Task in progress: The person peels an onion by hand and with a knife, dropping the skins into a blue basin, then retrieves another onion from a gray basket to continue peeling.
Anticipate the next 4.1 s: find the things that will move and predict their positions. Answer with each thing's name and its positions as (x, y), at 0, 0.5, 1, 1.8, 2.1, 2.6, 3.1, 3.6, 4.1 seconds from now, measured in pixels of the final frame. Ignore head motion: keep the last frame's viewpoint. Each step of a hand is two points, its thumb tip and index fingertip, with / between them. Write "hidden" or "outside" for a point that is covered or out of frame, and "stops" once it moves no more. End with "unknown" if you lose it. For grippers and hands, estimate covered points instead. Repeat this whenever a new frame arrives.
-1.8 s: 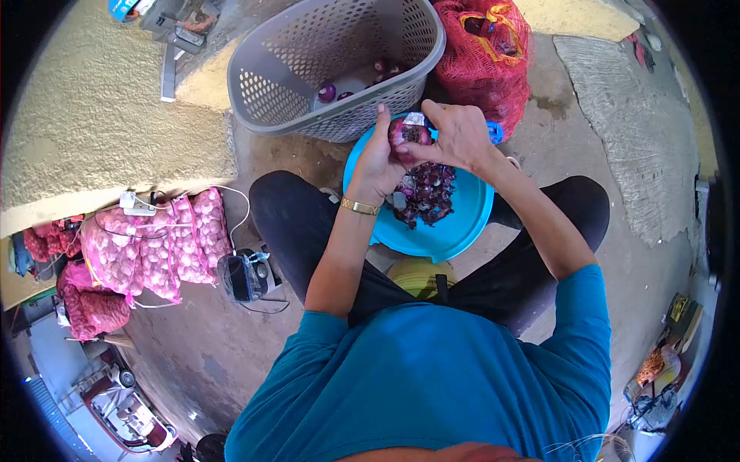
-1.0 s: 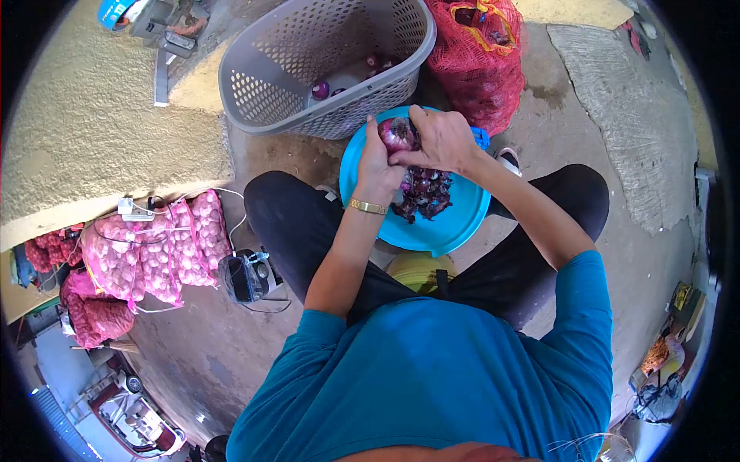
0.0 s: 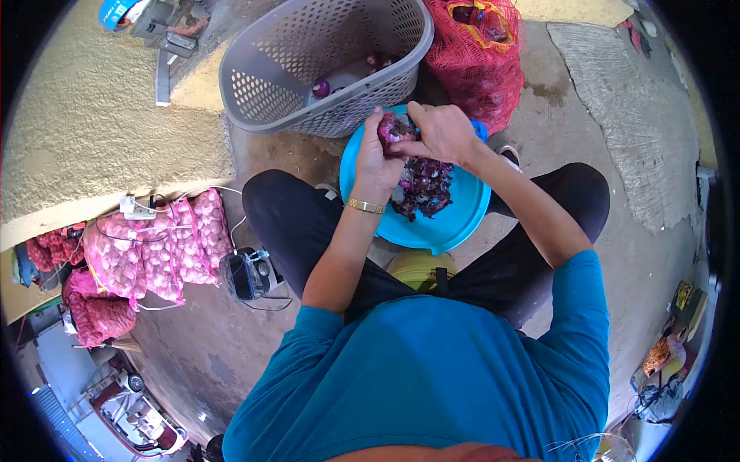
red onion: (395, 133) (393, 118) (389, 126) (388, 126) (393, 128) (378, 126) (378, 121) (382, 120) (386, 128)
blue-handled knife: (439, 127) (436, 126) (430, 127) (440, 120) (442, 118) (433, 127) (430, 116) (438, 126) (443, 124)
left hand: (377, 109)/(395, 112) (356, 110)/(378, 102) (358, 114)/(378, 109) (367, 103)/(388, 104) (376, 103)/(400, 105) (356, 99)/(382, 102) (355, 97)/(382, 95) (362, 97)/(384, 94) (370, 103)/(390, 104)
right hand: (393, 150)/(417, 119) (394, 131)/(418, 113) (384, 149)/(414, 120) (396, 146)/(420, 108) (397, 151)/(422, 113) (392, 147)/(411, 113) (403, 117)/(407, 101) (391, 136)/(421, 113) (393, 142)/(422, 120)

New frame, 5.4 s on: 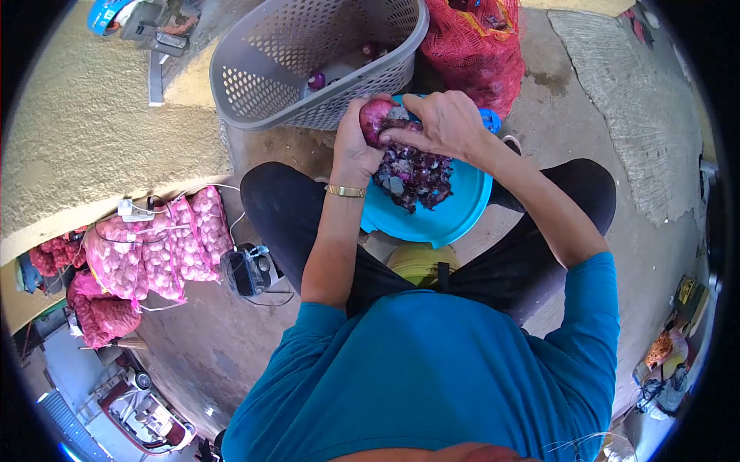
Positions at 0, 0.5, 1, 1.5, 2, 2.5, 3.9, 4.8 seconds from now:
blue-handled knife: (439, 118) (426, 126) (440, 112) (439, 119) (432, 128) (445, 109) (424, 130) (433, 130)
left hand: (364, 95)/(383, 95) (351, 103)/(369, 96) (368, 95)/(387, 95) (358, 95)/(375, 96) (353, 102)/(369, 101) (373, 97)/(395, 96) (351, 108)/(363, 106) (357, 105)/(370, 106)
right hand: (390, 140)/(417, 112) (385, 130)/(405, 120) (394, 128)/(409, 102) (387, 135)/(410, 104) (381, 138)/(410, 118) (400, 145)/(413, 101) (379, 148)/(400, 119) (383, 149)/(412, 123)

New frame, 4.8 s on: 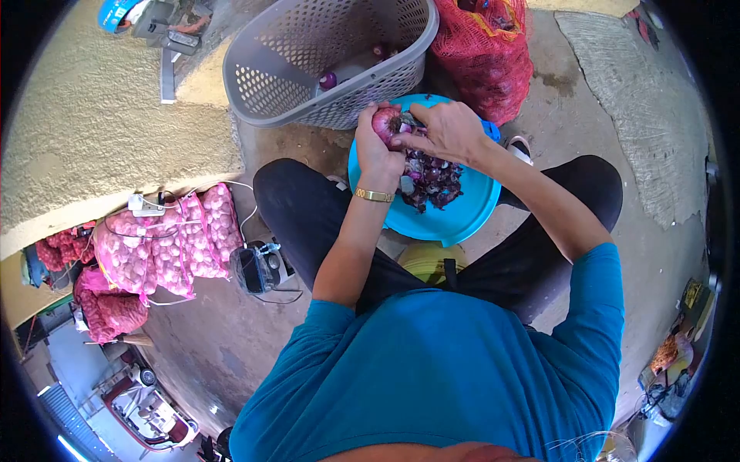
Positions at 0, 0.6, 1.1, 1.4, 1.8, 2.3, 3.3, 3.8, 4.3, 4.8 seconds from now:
red onion: (390, 125) (396, 127) (397, 127) (397, 131) (392, 130) (386, 120) (377, 116) (384, 111) stops
blue-handled knife: (444, 127) (454, 109) (454, 109) (453, 116) (447, 130) (444, 129) (431, 120) (438, 119) (446, 111) (436, 124)
left hand: (370, 103)/(383, 104) (384, 99)/(405, 101) (383, 98)/(401, 100) (385, 103)/(399, 107) (375, 106)/(389, 108) (356, 103)/(378, 102) (339, 102)/(364, 98) (352, 98)/(374, 88) (345, 91)/(378, 78) (358, 93)/(374, 96)
right hand: (395, 145)/(424, 121) (408, 145)/(436, 108) (408, 142)/(437, 106) (408, 147)/(432, 116) (400, 143)/(428, 125) (398, 139)/(425, 120) (387, 139)/(419, 116) (390, 134)/(428, 115) (395, 129)/(424, 99) (388, 142)/(416, 115)

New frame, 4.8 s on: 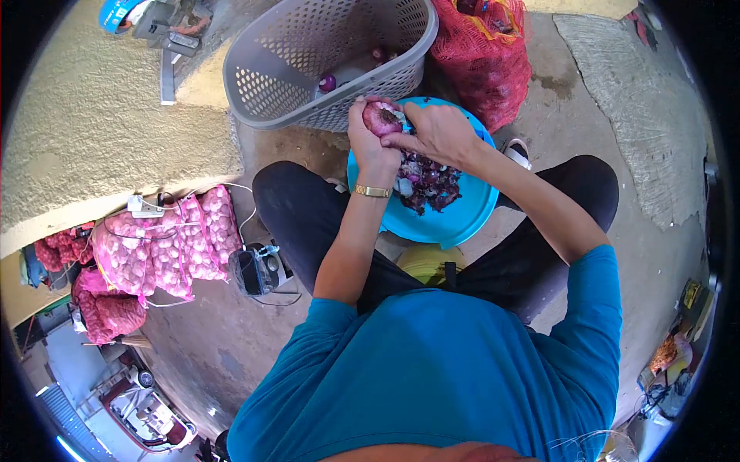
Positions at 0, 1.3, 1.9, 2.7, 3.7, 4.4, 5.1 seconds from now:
blue-handled knife: (435, 127) (438, 122) (434, 129) (446, 115) (436, 125) (448, 114) (441, 122)
left hand: (358, 96)/(374, 98) (347, 100)/(366, 83) (349, 103)/(370, 99) (372, 96)/(390, 94) (360, 96)/(375, 99) (369, 90)/(393, 96) (350, 101)/(376, 97)
right hand: (387, 144)/(416, 118) (392, 121)/(421, 110) (386, 140)/(415, 119) (399, 134)/(417, 105) (388, 144)/(422, 119) (403, 140)/(425, 106) (393, 134)/(427, 116)

